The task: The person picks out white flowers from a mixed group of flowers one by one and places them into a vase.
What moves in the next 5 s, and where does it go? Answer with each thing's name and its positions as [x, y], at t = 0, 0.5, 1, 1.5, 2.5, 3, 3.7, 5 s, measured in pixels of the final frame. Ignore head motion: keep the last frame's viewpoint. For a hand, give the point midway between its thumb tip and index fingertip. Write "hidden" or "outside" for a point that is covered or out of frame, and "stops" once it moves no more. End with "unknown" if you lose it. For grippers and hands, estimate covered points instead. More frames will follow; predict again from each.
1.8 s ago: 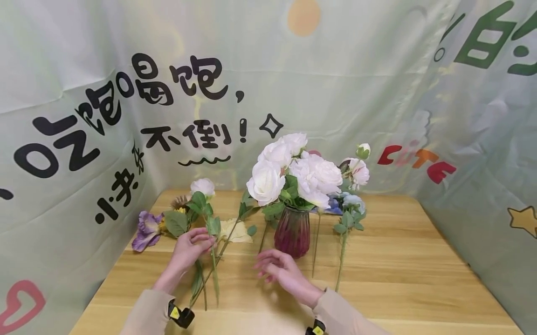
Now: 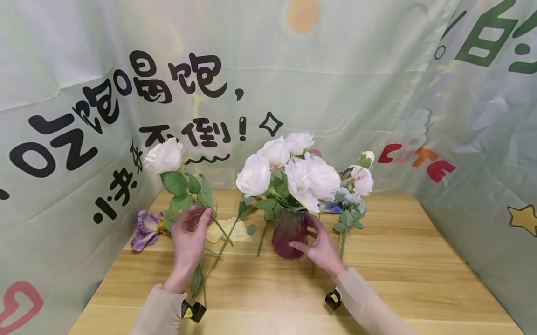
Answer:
white rose with green leaves: [183, 186] [177, 182] [176, 160] [176, 149] [257, 160] [269, 170] [257, 186] [268, 192]
left hand: [212, 211] [218, 204] [236, 179] [244, 169] [283, 187] [289, 196] [282, 199] [280, 209]
right hand: [301, 229] [299, 230] [308, 224] [312, 225] [313, 224] [312, 224] [311, 227] [312, 232]

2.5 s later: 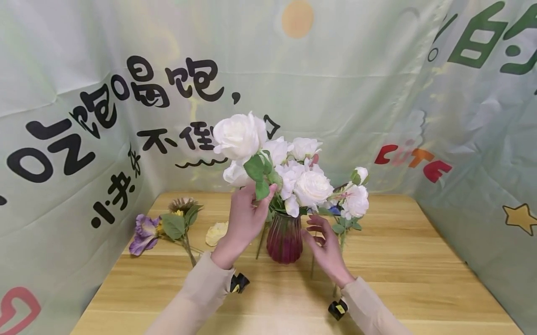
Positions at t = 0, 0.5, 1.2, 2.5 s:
white rose with green leaves: [254, 163] [266, 172] [254, 189] [266, 195]
left hand: [281, 189] [286, 198] [279, 201] [278, 211]

